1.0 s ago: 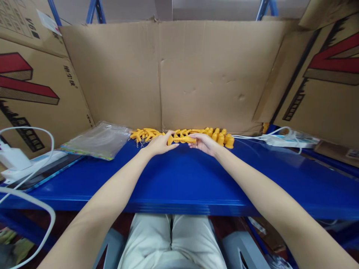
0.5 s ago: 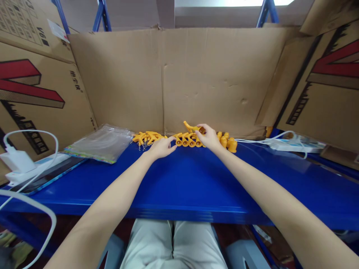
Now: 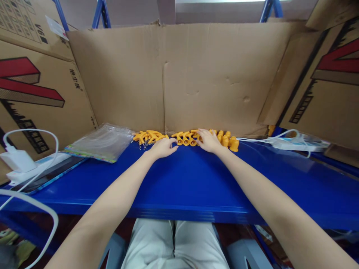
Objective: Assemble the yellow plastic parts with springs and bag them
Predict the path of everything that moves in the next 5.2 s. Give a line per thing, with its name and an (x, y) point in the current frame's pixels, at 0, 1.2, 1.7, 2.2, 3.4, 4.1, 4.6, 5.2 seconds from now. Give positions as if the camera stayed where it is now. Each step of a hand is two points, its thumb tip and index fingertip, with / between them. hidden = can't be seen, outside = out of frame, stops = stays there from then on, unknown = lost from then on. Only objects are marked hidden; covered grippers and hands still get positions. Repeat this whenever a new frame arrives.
yellow plastic plunger with spring: hidden hidden hidden (162, 139) (161, 143) (163, 152) (167, 152) (171, 148)
yellow plastic socket body: hidden hidden (214, 144) (213, 146) (208, 142) (206, 143) (206, 143) (196, 146)
left hand: (177, 147)/(177, 144) (177, 148)/(177, 148) (177, 148)/(177, 149) (159, 137)/(160, 136) (163, 136)/(160, 135) (173, 148)/(169, 148) (167, 155)/(163, 154) (167, 151)/(169, 146)

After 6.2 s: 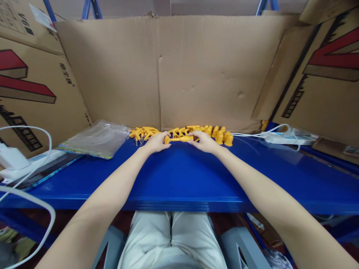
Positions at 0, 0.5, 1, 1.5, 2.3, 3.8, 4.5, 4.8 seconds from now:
right hand: (189, 142)/(185, 137) (189, 143)/(187, 134) (189, 137)/(190, 137) (190, 136)/(190, 139) (190, 130)/(194, 142) (189, 135)/(191, 138) (189, 130)/(191, 142) (188, 139)/(187, 135)

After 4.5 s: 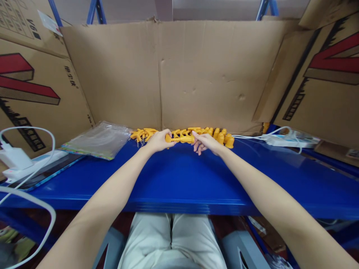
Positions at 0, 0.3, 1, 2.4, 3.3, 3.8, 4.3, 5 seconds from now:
yellow plastic plunger with spring: (171, 139) (170, 139) (171, 140) (178, 130) hidden hidden hidden hidden
yellow plastic socket body: (188, 139) (187, 139) (187, 139) (187, 129) (191, 132) stops
yellow plastic socket body: hidden hidden hidden hidden (220, 141) (216, 144) (217, 144) (206, 141)
left hand: (175, 143)/(171, 138) (175, 143)/(170, 139) (174, 143)/(171, 138) (170, 143)/(169, 144) (171, 145)/(171, 146) (171, 145)/(170, 147) (163, 140)/(164, 141) unknown
right hand: (190, 132)/(192, 144) (189, 140)/(188, 136) (189, 137)/(189, 140) (192, 136)/(187, 132) (218, 136)/(215, 131) (214, 146)/(215, 140) (217, 148)/(213, 143) (205, 146)/(202, 143)

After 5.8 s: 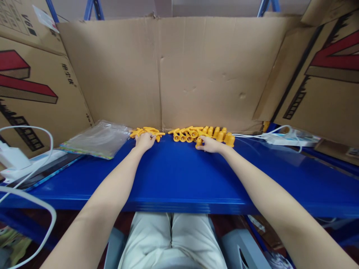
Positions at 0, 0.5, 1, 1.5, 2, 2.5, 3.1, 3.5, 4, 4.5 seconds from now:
yellow plastic plunger with spring: (153, 136) (159, 138) (157, 146) (154, 153) (166, 148) (170, 146) (171, 144) (172, 142) (170, 141) (169, 140)
yellow plastic socket body: (199, 142) (199, 142) (199, 142) (199, 142) (199, 141) (196, 141) (192, 142) (188, 140) (188, 141) (185, 140)
left hand: (155, 136)/(154, 138) (155, 128)/(155, 130) (162, 134)/(161, 136) (164, 146)/(162, 145) (165, 150)/(162, 151) (166, 148)/(168, 146) (168, 147)/(169, 144) (172, 145)/(172, 143) (169, 145)/(171, 141) (167, 143)/(168, 140)
right hand: (197, 147)/(199, 145) (198, 147)/(198, 145) (197, 147)/(198, 145) (197, 147)/(198, 145) (197, 147)/(196, 144) (198, 145)/(194, 141) (196, 145)/(192, 142) (188, 144)/(184, 139) (187, 145)/(183, 139) (188, 144)/(188, 138)

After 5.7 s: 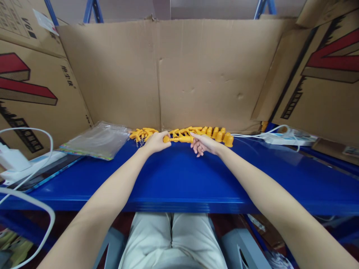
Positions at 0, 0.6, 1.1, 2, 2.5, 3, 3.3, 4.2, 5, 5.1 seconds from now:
yellow plastic plunger with spring: (169, 139) (170, 138) (169, 139) (169, 139) (169, 139) (169, 140) (169, 139) (170, 138) (181, 123) (179, 128)
yellow plastic socket body: (187, 139) (187, 138) (186, 138) (185, 138) (186, 139) (185, 139) (185, 139) (186, 138) (191, 126) (188, 130)
right hand: (189, 132)/(190, 146) (188, 133)/(190, 145) (188, 143)/(187, 136) (187, 141)/(187, 139) (188, 134)/(189, 144) (188, 135)/(188, 141) (187, 140)/(188, 141) (188, 133)/(188, 140) (191, 130)/(190, 125) (188, 133)/(185, 129)

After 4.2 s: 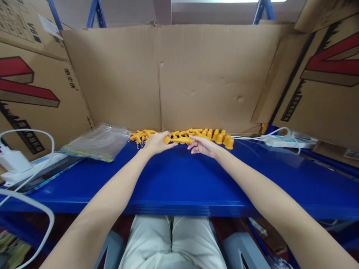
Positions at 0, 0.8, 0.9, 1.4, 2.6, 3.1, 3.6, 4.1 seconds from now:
yellow plastic plunger with spring: (170, 140) (182, 125) (179, 130) (177, 133) hidden hidden hidden hidden
yellow plastic socket body: (187, 140) (192, 128) (188, 132) (186, 135) hidden hidden hidden hidden
yellow plastic plunger with spring: hidden hidden hidden hidden hidden (143, 140) (154, 148) (163, 149)
yellow plastic socket body: (229, 143) (229, 143) (229, 143) (229, 143) hidden (201, 149) stops
left hand: (176, 144)/(170, 138) (173, 144)/(171, 147) (173, 144)/(171, 147) (173, 144)/(171, 148) (145, 145)/(146, 140) (148, 141)/(148, 141) (155, 130)/(154, 133) (168, 140)/(164, 142)
right hand: (188, 136)/(188, 142) (192, 132)/(190, 127) (189, 135)/(186, 131) (185, 138)/(184, 130) unknown

